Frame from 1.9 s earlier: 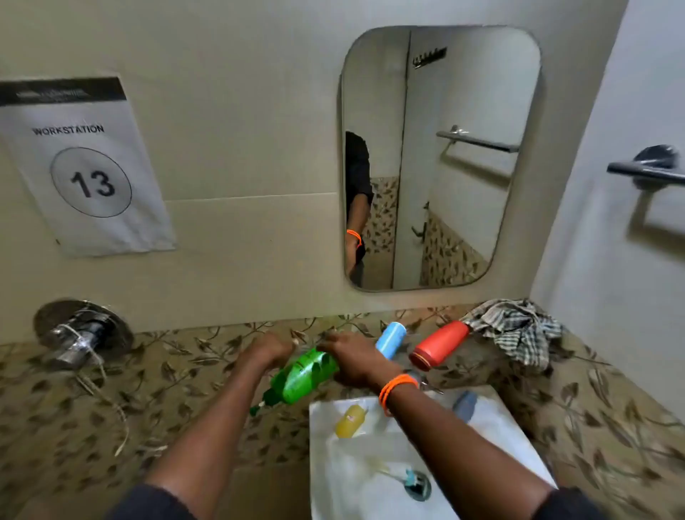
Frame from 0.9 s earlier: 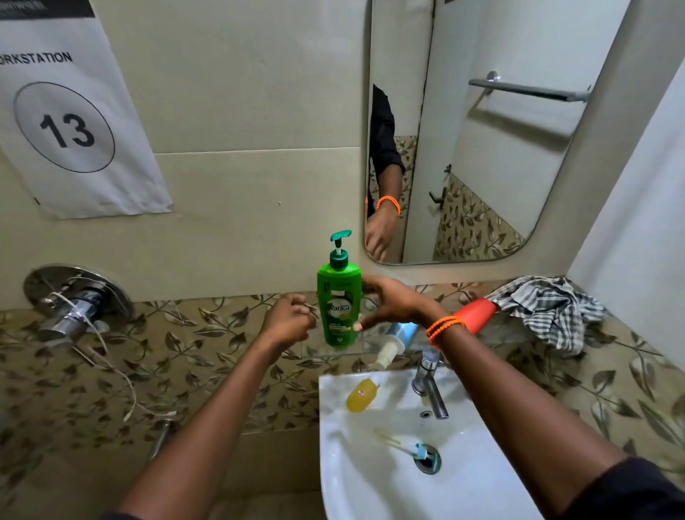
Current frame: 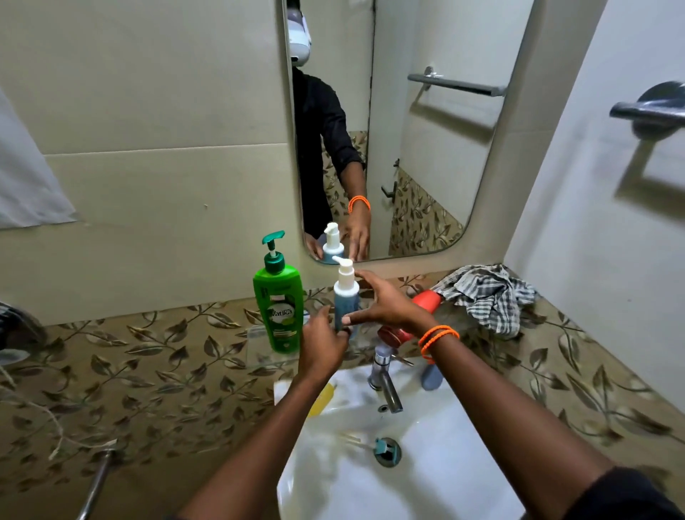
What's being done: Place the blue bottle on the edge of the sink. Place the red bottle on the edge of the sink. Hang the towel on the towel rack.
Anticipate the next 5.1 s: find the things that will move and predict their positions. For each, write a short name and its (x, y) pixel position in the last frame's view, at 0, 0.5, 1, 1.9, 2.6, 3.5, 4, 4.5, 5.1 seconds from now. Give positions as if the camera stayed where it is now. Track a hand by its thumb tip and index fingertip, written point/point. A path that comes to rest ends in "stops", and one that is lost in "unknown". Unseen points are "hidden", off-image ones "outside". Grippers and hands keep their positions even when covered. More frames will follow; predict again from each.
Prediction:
red bottle: (420, 307) (407, 299) (412, 286) stops
checkered towel: (488, 295) (488, 295) (488, 295) (475, 296) (583, 282) outside outside outside outside
left hand: (346, 327)/(334, 309) (383, 324)/(384, 304) (409, 307)/(388, 283) (449, 332)/(456, 317) (474, 279)/(489, 274) outside (682, 113)/(650, 140) outside outside
right hand: (346, 324)/(351, 278) (407, 311)/(398, 288) (414, 308)/(410, 279) (489, 266)/(484, 259) outside unknown

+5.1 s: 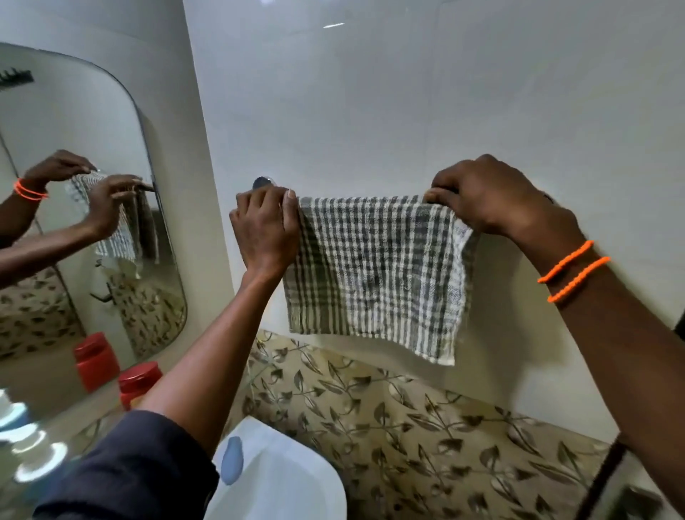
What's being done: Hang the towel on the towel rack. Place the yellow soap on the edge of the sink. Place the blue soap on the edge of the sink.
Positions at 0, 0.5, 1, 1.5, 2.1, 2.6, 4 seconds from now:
checkered towel: (375, 273) (350, 274) (350, 274) (350, 274) (350, 274) (350, 274) hidden
left hand: (287, 195)/(287, 201) (269, 269)/(270, 271) (168, 499)/(174, 515) outside outside (233, 498)/(239, 476) outside
right hand: (424, 194)/(432, 203) (344, 232)/(356, 243) (206, 475)/(222, 479) outside outside (245, 481)/(227, 465) outside

